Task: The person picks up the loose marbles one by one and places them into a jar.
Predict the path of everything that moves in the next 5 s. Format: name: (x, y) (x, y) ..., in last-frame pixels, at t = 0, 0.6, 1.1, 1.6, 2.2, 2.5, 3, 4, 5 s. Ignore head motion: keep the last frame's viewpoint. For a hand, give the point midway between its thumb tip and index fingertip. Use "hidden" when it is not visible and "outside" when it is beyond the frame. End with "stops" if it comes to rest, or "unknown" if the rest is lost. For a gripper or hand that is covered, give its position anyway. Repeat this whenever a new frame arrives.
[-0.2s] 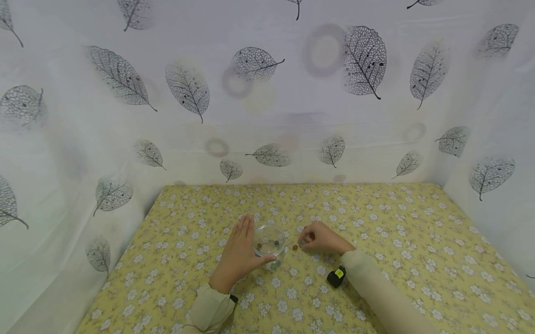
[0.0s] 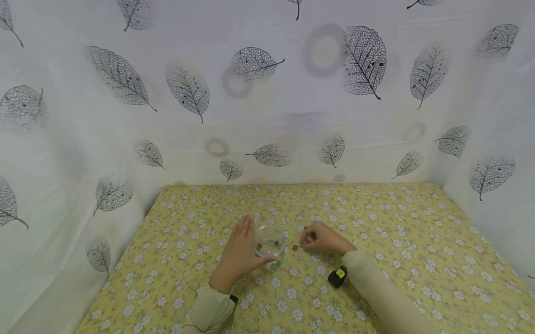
pale clear marble: (303, 242) (305, 242) (305, 243) (306, 240) (310, 231) (309, 226) (304, 218) (290, 219) (277, 230)
right hand: (300, 248) (303, 249) (304, 247) (305, 242) (309, 233) (309, 228) (303, 220) (289, 219) (276, 231)

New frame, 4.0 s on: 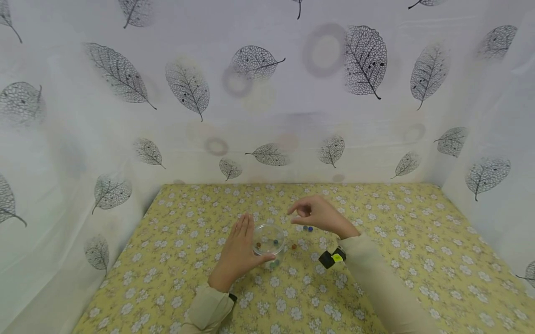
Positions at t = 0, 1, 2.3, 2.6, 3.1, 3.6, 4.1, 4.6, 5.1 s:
pale clear marble: (289, 218) (277, 229) (274, 238) (274, 239) hidden hidden hidden hidden hidden
right hand: (289, 218) (275, 230) (273, 239) (273, 240) (273, 240) (273, 239) (280, 234) (288, 233) (293, 236)

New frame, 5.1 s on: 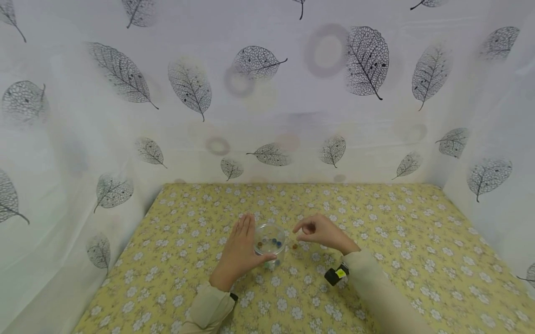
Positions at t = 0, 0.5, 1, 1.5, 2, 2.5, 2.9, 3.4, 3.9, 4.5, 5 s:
amber marble: (295, 246) (295, 246) (295, 246) (295, 246) (295, 246) (295, 246) (295, 247) (294, 247) (295, 244) (297, 232) (288, 224)
right hand: (294, 236) (293, 240) (291, 244) (291, 247) (291, 249) (292, 249) (293, 249) (293, 250) (294, 247) (295, 233) (287, 227)

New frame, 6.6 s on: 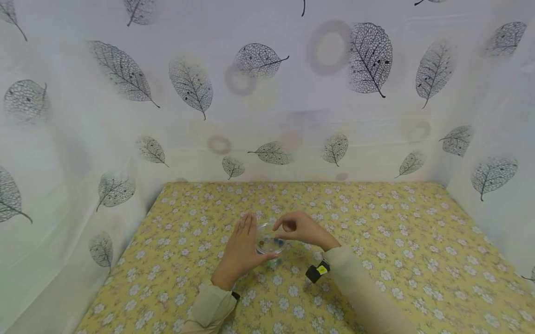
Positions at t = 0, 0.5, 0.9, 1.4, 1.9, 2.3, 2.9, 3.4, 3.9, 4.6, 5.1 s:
dark blue marble: hidden hidden hidden (313, 228) (313, 228) (313, 228) (313, 227) (314, 228) (316, 228) (325, 215) (324, 205)
right hand: (274, 234) (278, 232) (287, 225) (303, 218) (310, 223) (313, 226) (313, 231) (313, 231) (314, 231) (324, 219) (321, 209)

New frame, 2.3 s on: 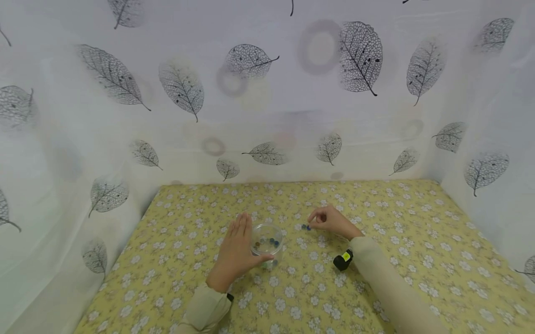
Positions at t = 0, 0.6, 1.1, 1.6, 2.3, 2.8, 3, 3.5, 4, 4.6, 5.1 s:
dark blue marble: (308, 228) (309, 227) (310, 228) (311, 227) (320, 215) (318, 204) (313, 204) (291, 212) (278, 223) (274, 234) (271, 264)
right hand: (308, 225) (308, 231) (308, 231) (310, 231) (319, 218) (316, 208) (311, 207) (289, 215) (276, 226) (273, 236) (274, 235)

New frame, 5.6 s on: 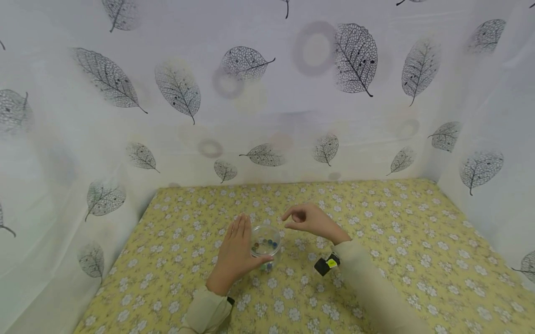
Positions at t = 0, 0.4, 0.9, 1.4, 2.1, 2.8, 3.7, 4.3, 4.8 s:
right hand: (283, 224) (293, 215) (298, 215) (300, 221) (300, 226) (300, 230) (300, 231) (300, 230) (301, 222)

